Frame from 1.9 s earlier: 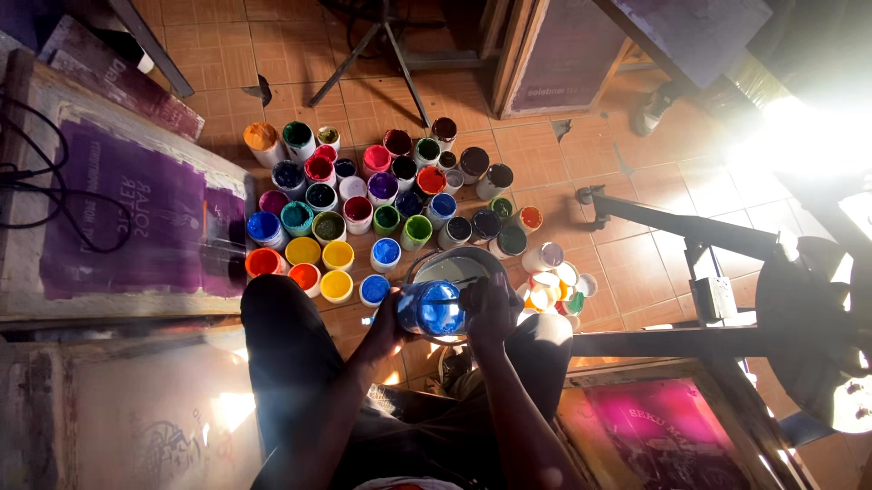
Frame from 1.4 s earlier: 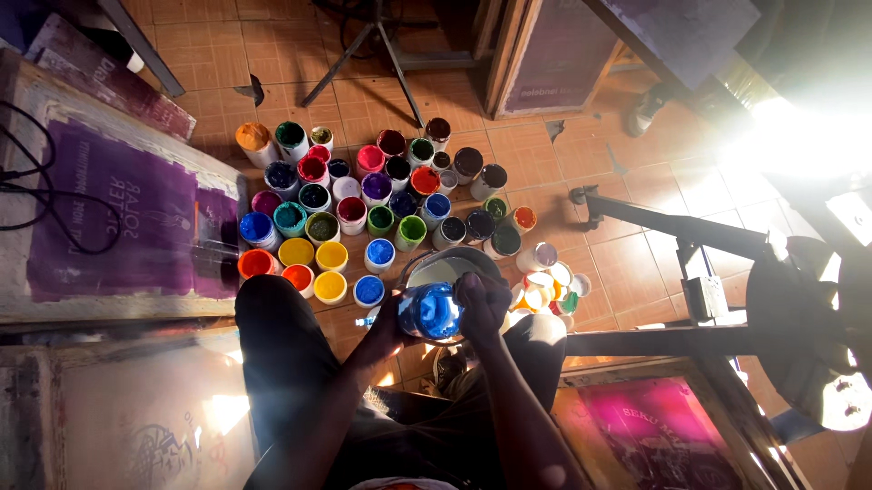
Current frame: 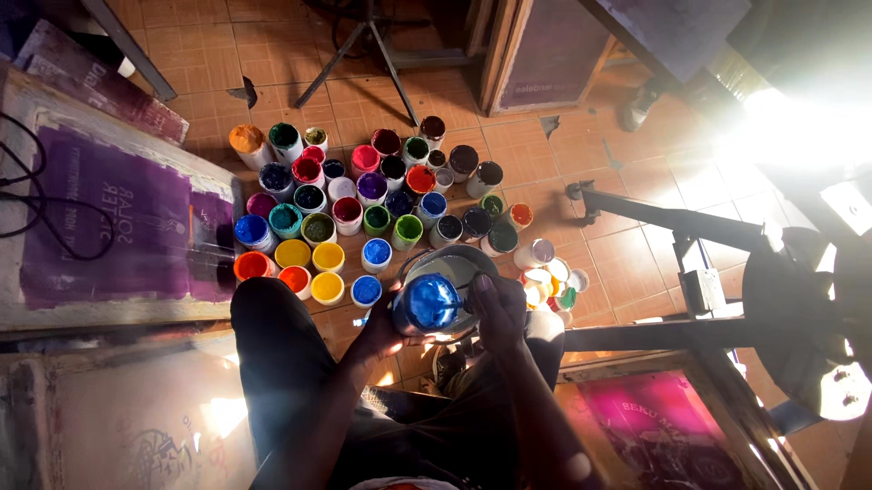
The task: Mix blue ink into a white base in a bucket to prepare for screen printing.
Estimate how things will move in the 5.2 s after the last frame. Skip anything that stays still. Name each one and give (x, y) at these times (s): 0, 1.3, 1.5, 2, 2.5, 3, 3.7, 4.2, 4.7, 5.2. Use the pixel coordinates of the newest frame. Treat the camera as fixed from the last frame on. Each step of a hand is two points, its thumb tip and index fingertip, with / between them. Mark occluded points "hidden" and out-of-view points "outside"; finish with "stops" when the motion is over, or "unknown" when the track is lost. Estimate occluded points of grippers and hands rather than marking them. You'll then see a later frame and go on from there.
jar of blue ink: (426, 305) (428, 317) (421, 317) (420, 310) (422, 311) (424, 311) (427, 328) (425, 319) (426, 313) (420, 313)
dark stirring stick: (454, 304) (454, 305) (429, 324) (443, 331) (439, 329) (445, 327) (449, 314) (446, 312) (441, 304) (432, 308)
right hand: (483, 278)/(479, 312) (465, 295)/(466, 328) (463, 304)/(464, 339) (465, 316)/(466, 348) (459, 315)/(463, 348) (469, 317)/(471, 354) (473, 293)/(468, 327) (471, 301)/(471, 333) (471, 287)/(469, 320) (444, 302)/(448, 335)

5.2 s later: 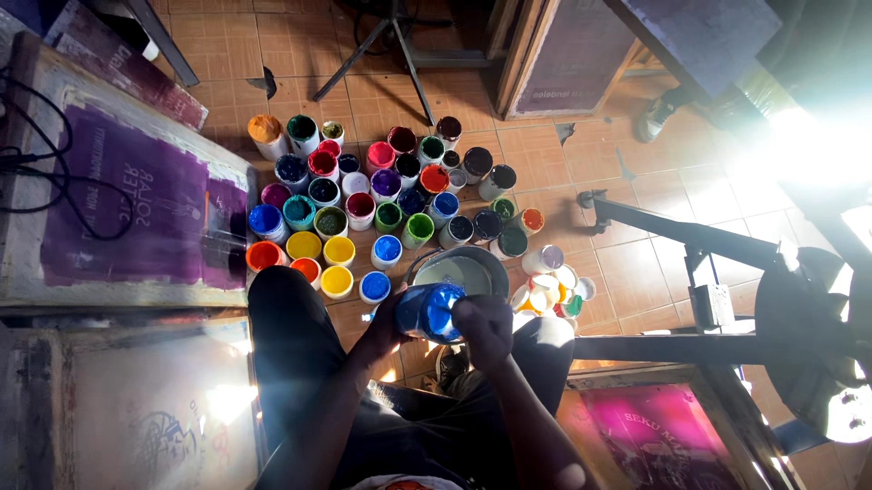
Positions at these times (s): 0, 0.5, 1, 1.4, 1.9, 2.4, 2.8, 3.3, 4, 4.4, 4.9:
dark stirring stick: (448, 308) (444, 312) (462, 318) (464, 315) (464, 311) (471, 301) (470, 303) (467, 316) (448, 317) (458, 313) (466, 317)
left hand: (409, 274)/(421, 295) (397, 267)/(408, 282) (408, 270)/(419, 286) (410, 270)/(421, 285) (406, 270)/(416, 278) (412, 275)/(420, 288) (411, 275)/(421, 290) (403, 273)/(414, 286) (407, 281)/(414, 295) (414, 275)/(423, 294) (402, 271)/(413, 284)
right hand: (461, 302)/(462, 335) (503, 289)/(491, 323) (494, 291)/(489, 321) (503, 298)/(489, 310) (514, 301)/(503, 321) (493, 292)/(476, 315) (489, 301)/(481, 328) (490, 309)/(479, 337) (478, 311)/(469, 335) (490, 298)/(496, 329) (492, 308)/(487, 338)

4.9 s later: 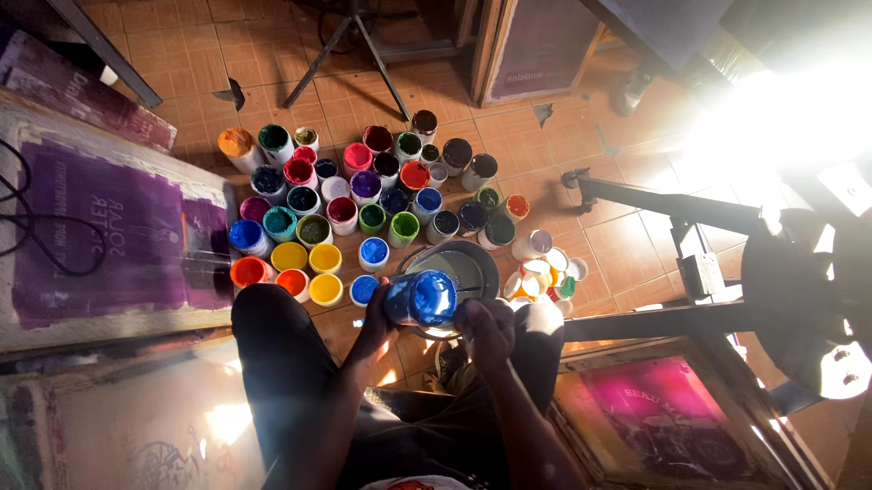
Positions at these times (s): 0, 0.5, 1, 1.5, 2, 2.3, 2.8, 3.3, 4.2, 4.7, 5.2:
dark stirring stick: (450, 317) (458, 309) (457, 298) (455, 297) (451, 314) (438, 332) (449, 321) (451, 307) (450, 332) (455, 303) (459, 326)
left hand: (385, 276)/(398, 287) (388, 275)/(403, 288) (393, 279)/(407, 294) (390, 279)/(405, 292) (383, 280)/(401, 292) (388, 286)/(404, 297) (386, 281)/(404, 294) (390, 279)/(406, 295) (371, 286)/(385, 286) (380, 286)/(396, 291) (383, 286)/(399, 288)
right hand: (475, 305)/(473, 337) (491, 292)/(479, 326) (485, 283)/(482, 314) (476, 286)/(476, 319) (489, 301)/(486, 332) (462, 314)/(460, 340) (471, 314)/(476, 344) (501, 302)/(496, 307) (498, 315)/(499, 352) (510, 308)/(513, 338) (498, 314)/(498, 345)

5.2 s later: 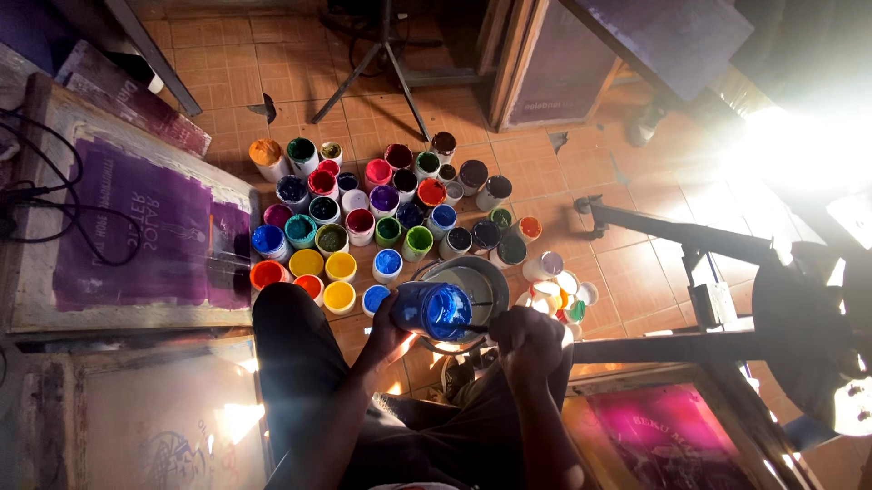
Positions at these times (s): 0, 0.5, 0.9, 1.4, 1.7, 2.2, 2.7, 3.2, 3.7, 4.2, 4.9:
dark stirring stick: (471, 328) (475, 323) (472, 325) (478, 304) (458, 326) (463, 322) (468, 305) (458, 308) (441, 324) (440, 331) (466, 304)
left hand: (399, 289)/(413, 292) (400, 287)/(419, 293) (405, 285)/(422, 296) (398, 283)/(415, 298) (400, 283)/(420, 300) (397, 279)/(416, 293) (408, 287)/(430, 301) (406, 288)/(432, 300) (406, 290)/(428, 302) (397, 285)/(419, 299) (387, 285)/(416, 288)
right hand: (510, 318)/(508, 349) (498, 322)/(500, 351) (500, 302)/(493, 338) (498, 308)/(496, 327) (477, 323)/(477, 340) (480, 317)/(485, 344) (487, 300)/(488, 328) (465, 310)/(468, 337) (462, 316)/(468, 342) (456, 323)/(464, 345) (506, 277)/(487, 296)

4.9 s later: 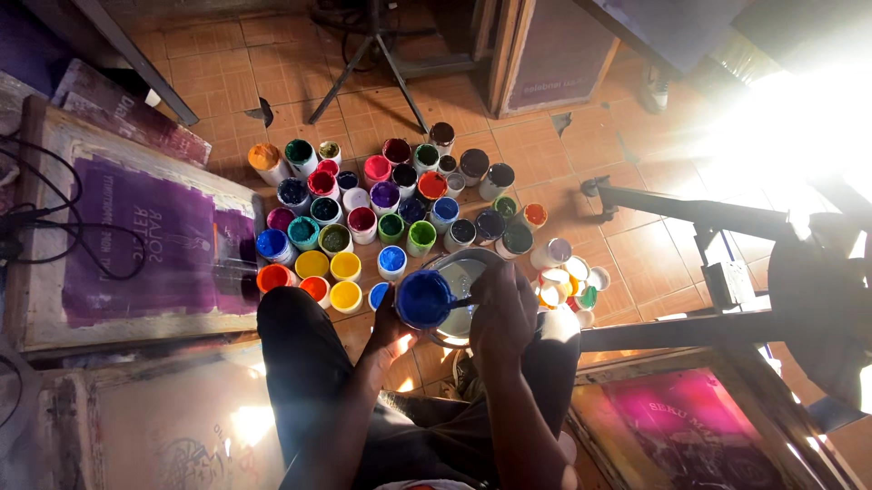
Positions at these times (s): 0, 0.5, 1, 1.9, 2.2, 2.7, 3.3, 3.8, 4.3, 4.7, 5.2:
jar of blue ink: (422, 299) (419, 300) (434, 315) (435, 307) (441, 305) (445, 335) (449, 316) (438, 322) (441, 311) (442, 324) (441, 319)
dark stirring stick: (461, 302) (443, 318) (450, 296) (458, 326) (478, 297) (453, 310) (468, 307) (445, 315) (478, 314) (452, 309) (460, 338)
left hand: (389, 284)/(418, 286) (381, 275)/(402, 275) (411, 285)/(438, 303) (400, 280)/(416, 290) (413, 278)/(437, 298) (425, 298)/(444, 325) (415, 290)/(431, 301) (425, 284)/(440, 307) (410, 280)/(429, 295) (425, 286)/(437, 309) (418, 283)/(435, 304)
right hand: (500, 272)/(481, 293) (477, 298)/(465, 342) (475, 260)/(466, 297) (497, 289)/(490, 332) (510, 261)/(503, 300) (456, 296)/(468, 325) (512, 281)/(500, 312) (470, 316)/(478, 339) (505, 310)/(509, 328) (462, 307)/(468, 328) (469, 335)/(486, 358)

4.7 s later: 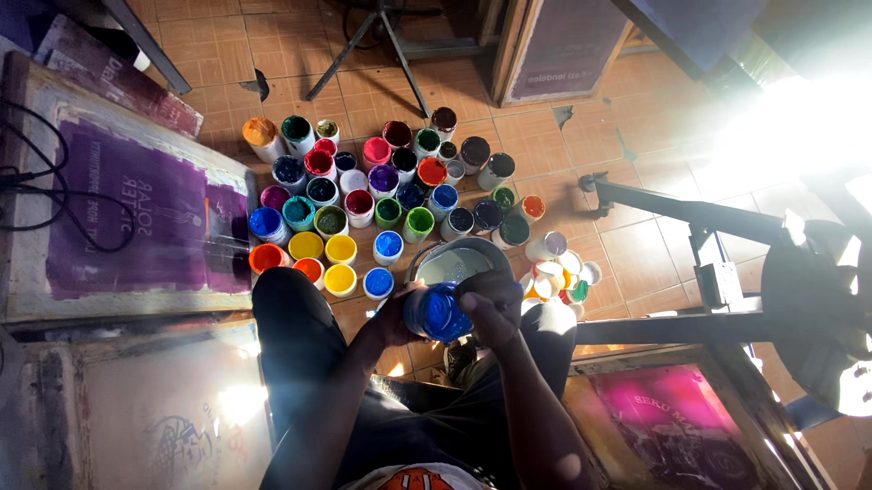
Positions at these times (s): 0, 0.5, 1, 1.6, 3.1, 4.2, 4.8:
jar of blue ink: (439, 312) (437, 307) (428, 309) (421, 288) (373, 273) (342, 251) (373, 253)
dark stirring stick: (455, 298) (462, 328) (457, 327) (462, 281) (391, 238) (379, 181) (435, 207)
white spray bottle: hidden hidden hidden hidden hidden (450, 317) (478, 327)
left hand: (423, 273)/(434, 297) (416, 270)/(432, 292) (408, 269)/(425, 289) (392, 264)/(404, 281) (342, 252)/(349, 267) (293, 252)/(321, 243) (320, 249)/(347, 242)
right hand: (465, 297)/(470, 318) (472, 325)/(487, 349) (472, 315)/(480, 337) (481, 265)/(472, 277) (385, 293)/(386, 302) (431, 291)/(409, 245) (407, 295)/(424, 295)

